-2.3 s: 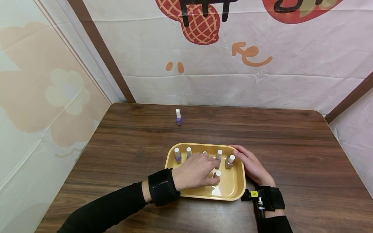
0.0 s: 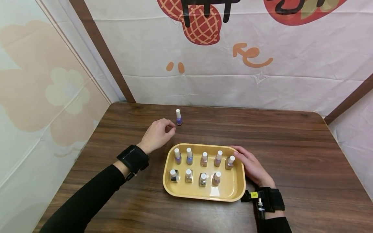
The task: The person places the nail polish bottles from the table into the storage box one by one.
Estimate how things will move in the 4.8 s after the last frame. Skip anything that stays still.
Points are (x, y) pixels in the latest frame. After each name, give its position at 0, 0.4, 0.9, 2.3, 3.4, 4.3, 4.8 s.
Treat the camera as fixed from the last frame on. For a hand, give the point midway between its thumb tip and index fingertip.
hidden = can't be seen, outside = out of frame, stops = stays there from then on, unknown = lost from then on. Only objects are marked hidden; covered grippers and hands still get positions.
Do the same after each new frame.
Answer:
left hand: (167, 129) (167, 126) (167, 123) (172, 116) stops

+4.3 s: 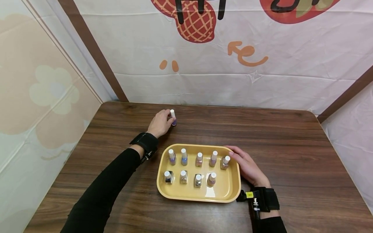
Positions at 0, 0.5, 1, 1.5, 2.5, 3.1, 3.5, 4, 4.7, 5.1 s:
purple nail polish bottle with white cap: (174, 118) (173, 118) (172, 117) (171, 116) (174, 115) (179, 117) (180, 120) (183, 122) (196, 127) (199, 130)
left hand: (166, 118) (166, 118) (165, 118) (164, 116) (167, 116) (172, 120) (173, 122) (177, 124) (188, 130) (191, 133)

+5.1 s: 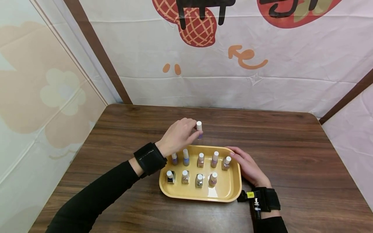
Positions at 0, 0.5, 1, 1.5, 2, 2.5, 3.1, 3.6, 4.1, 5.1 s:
purple nail polish bottle with white cap: (199, 130) (204, 135) (208, 141) (212, 146) (218, 154) (223, 161) (227, 169) (228, 173) stops
left hand: (192, 133) (196, 137) (200, 143) (205, 147) (211, 156) (215, 163) (218, 169) (219, 173) stops

